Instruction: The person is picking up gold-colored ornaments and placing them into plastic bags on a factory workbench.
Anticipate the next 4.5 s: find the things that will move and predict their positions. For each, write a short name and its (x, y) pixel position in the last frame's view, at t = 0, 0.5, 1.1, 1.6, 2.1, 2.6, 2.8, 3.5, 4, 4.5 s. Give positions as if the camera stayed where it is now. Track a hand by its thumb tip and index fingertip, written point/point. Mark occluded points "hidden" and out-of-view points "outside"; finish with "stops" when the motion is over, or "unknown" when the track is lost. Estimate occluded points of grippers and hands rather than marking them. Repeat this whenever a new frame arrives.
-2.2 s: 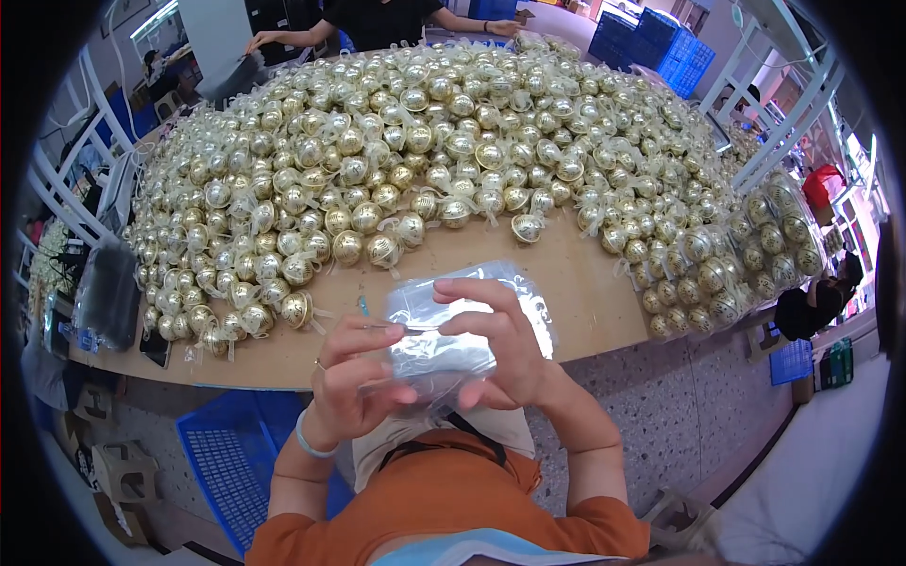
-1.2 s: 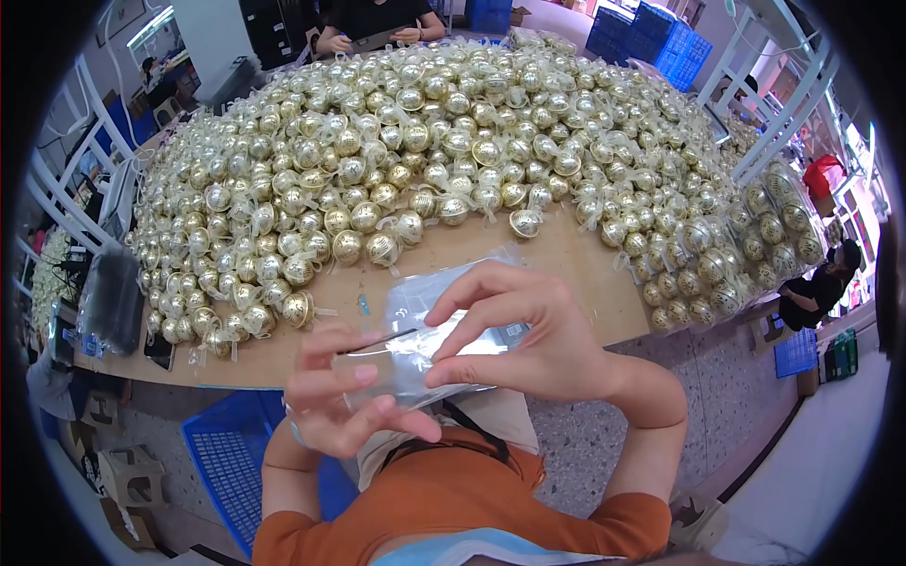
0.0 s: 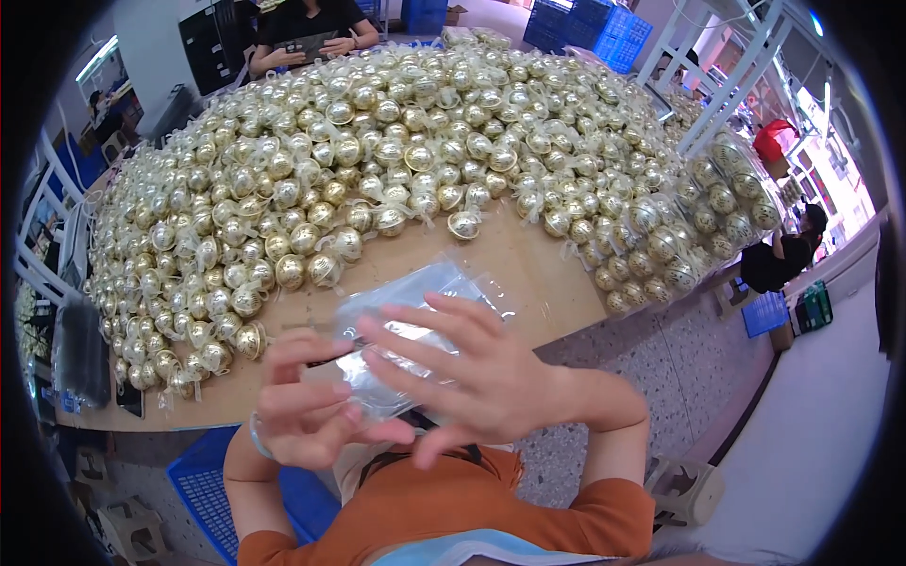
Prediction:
clear plastic box with black label: (371, 375) (331, 299) (422, 322) (416, 325) (426, 317) stops
gold ball ornament with ribbon: (463, 225) (467, 221) (549, 261) (488, 321) (395, 321) (383, 312) (387, 318) (392, 322) (378, 312) (377, 310)
gold ball ornament with ribbon: (389, 221) (389, 221) (389, 221) (389, 221) (389, 221) (389, 221) (389, 221) (388, 230) (511, 253) (445, 339)
left hand: (403, 440)/(373, 431) (270, 305)/(276, 305) (445, 361)/(435, 304) (416, 372)/(394, 311) (422, 379)/(407, 320) (417, 380)/(409, 320) (415, 382)/(408, 321) (419, 380)/(411, 320) (410, 373)/(400, 316) (407, 371)/(397, 314)
right hand: (403, 410)/(382, 364) (459, 224)/(484, 216) (528, 271)/(551, 246) (497, 341)/(482, 300) (411, 330)/(403, 305) (446, 318)/(437, 308) (487, 255)/(477, 243) (380, 252)/(380, 223) (511, 261)/(509, 231) (459, 349)/(439, 316)

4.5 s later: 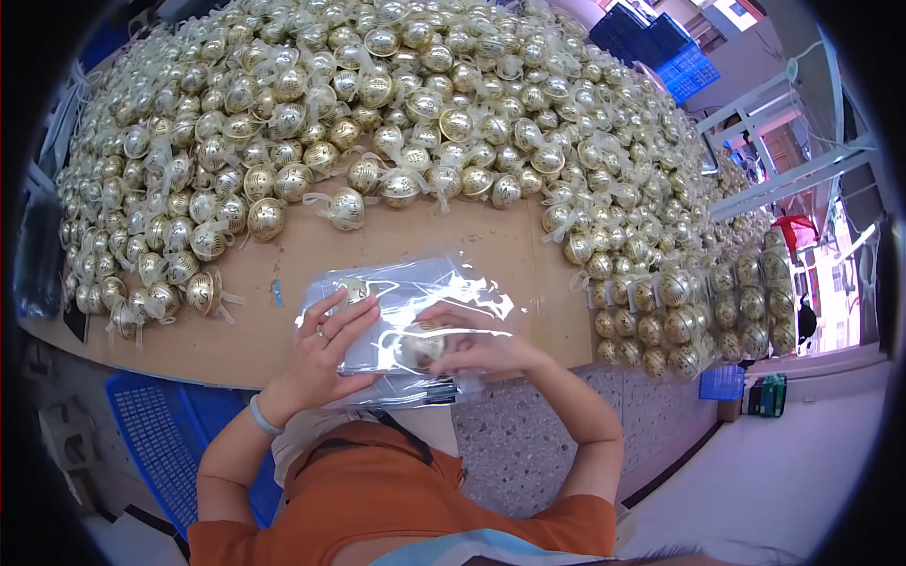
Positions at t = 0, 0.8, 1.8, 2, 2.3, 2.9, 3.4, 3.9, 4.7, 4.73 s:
gold ball ornament with ribbon: (354, 296) (363, 298) (365, 299) (366, 300) (368, 302) (360, 302) (372, 300) (375, 299) (364, 294) (364, 295)
gold ball ornament with ribbon: (422, 347) (368, 356) (364, 356) hidden hidden hidden hidden hidden hidden hidden
gold ball ornament with ribbon: (443, 181) (443, 181) (443, 181) (444, 182) (501, 196) (435, 337) (408, 303) (412, 300) stops
gold ball ornament with ribbon: (477, 183) (477, 183) (477, 183) (477, 183) (477, 183) (477, 183) (477, 183) (499, 184) (527, 300) (526, 298)
left hand: (371, 371)/(377, 311) (380, 374)/(387, 313) (377, 381)/(400, 329) (382, 382)/(406, 330) (388, 381)/(411, 322) (386, 381)/(414, 334) (384, 371)/(415, 326) (391, 372)/(413, 325) stops
right hand: (435, 367)/(422, 319) (395, 361)/(382, 333) (484, 319)/(471, 306) (453, 208)/(459, 168) (486, 224)/(507, 180) (452, 355)/(433, 317) (455, 315)/(444, 300) (495, 193)/(495, 171) (519, 316)/(537, 281) (520, 316)/(536, 280)

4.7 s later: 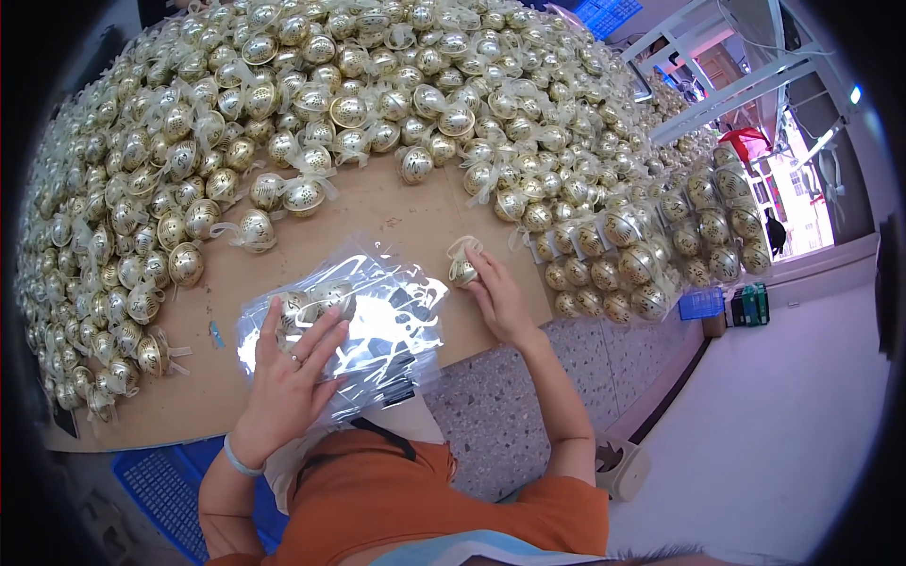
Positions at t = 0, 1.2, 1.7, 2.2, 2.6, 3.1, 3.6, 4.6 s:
gold ball ornament with ribbon: (464, 270) (344, 350) (353, 347) (352, 353) (353, 351) (352, 346) (350, 348) (346, 354)
gold ball ornament with ribbon: (415, 166) (415, 166) (452, 199) (474, 284) (423, 308) (377, 288) (378, 287) (370, 290)
gold ball ornament with ribbon: (478, 180) (478, 180) (478, 180) (478, 180) (478, 180) (478, 180) (448, 196) (373, 347)
left hand: (336, 379)/(341, 328) (343, 385)/(365, 342) (367, 383)/(372, 346) (366, 374)/(375, 327) (366, 374)/(371, 305) (361, 372)/(379, 327) (367, 371)/(383, 322) (363, 371)/(383, 302)
right hand: (463, 289)/(470, 249) (425, 325)/(399, 304) (454, 219)/(457, 185) (493, 291)/(470, 259) (430, 325)/(419, 280) (418, 293)/(407, 251) (447, 223)/(458, 178) (411, 339)/(401, 295)

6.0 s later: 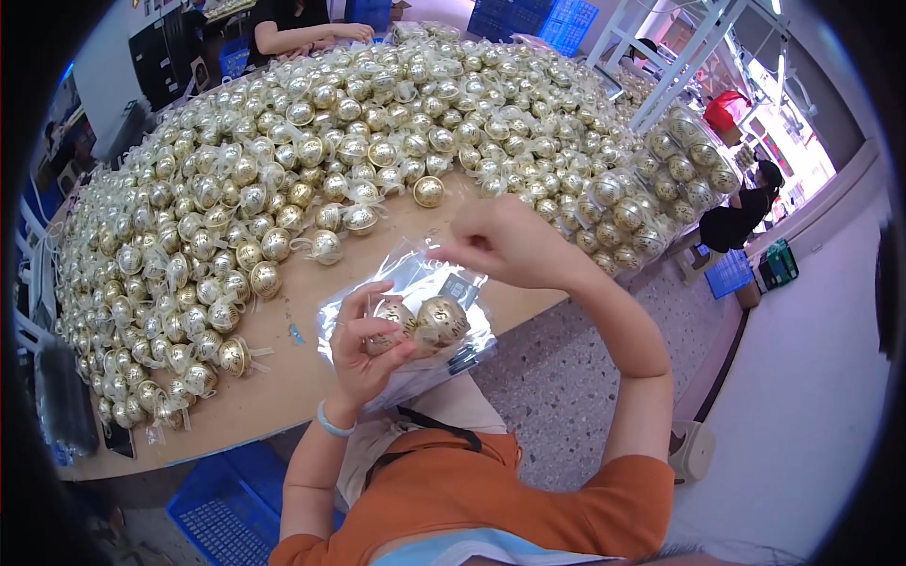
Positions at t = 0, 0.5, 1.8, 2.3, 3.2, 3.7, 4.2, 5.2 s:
clear plastic box with black label: (415, 320) (410, 321) (401, 334) (356, 281) (462, 317) (648, 195) (656, 199) hidden
gold ball ornament with ribbon: (388, 323) (383, 323) (382, 353) (370, 314) (444, 314) hidden hidden hidden
gold ball ornament with ribbon: (440, 321) (437, 315) (438, 333) (432, 284) (510, 314) hidden hidden hidden
clear plastic box with black label: hidden hidden hidden hidden hidden (443, 328) (422, 322) (412, 314)
left hand: (416, 346)/(391, 322) (407, 357)/(378, 324) (372, 358)/(360, 347) (368, 336)/(404, 373) (418, 307)/(425, 299) (426, 281)/(395, 232) (377, 314)/(364, 274) (430, 356)/(413, 304)
right hand: (447, 255)/(481, 255) (454, 323)/(432, 301) (430, 343)/(423, 325) (432, 313)/(429, 303) (467, 353)/(456, 277) (696, 217)/(688, 201) (605, 246)/(624, 225) (467, 353)/(463, 333)

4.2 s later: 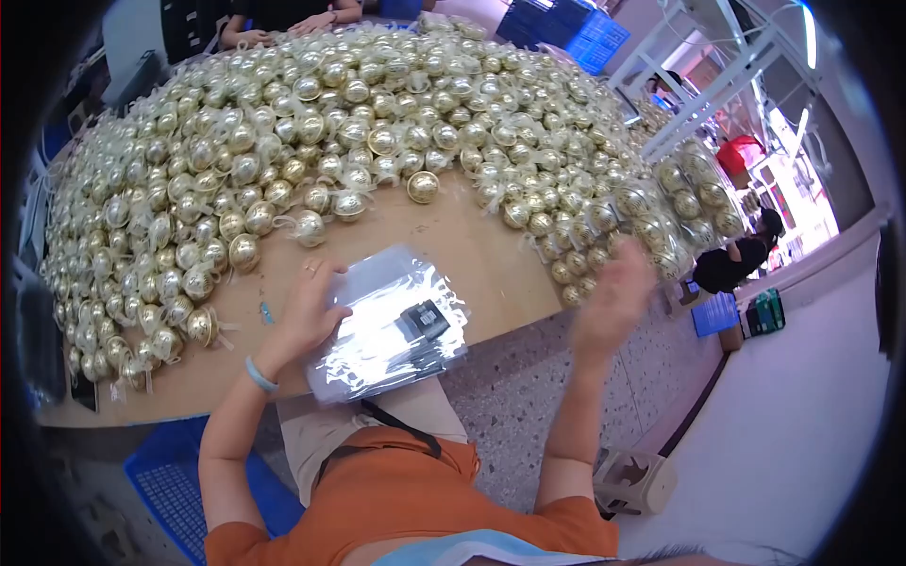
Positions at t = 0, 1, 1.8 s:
clear plastic box with black label: (389, 320) (382, 310) (342, 355)
left hand: (345, 306)/(337, 264) (394, 356)/(384, 301) (341, 346)/(313, 251)
right hand: (587, 268)/(611, 249) (434, 356)/(433, 335) (397, 355)/(424, 295)

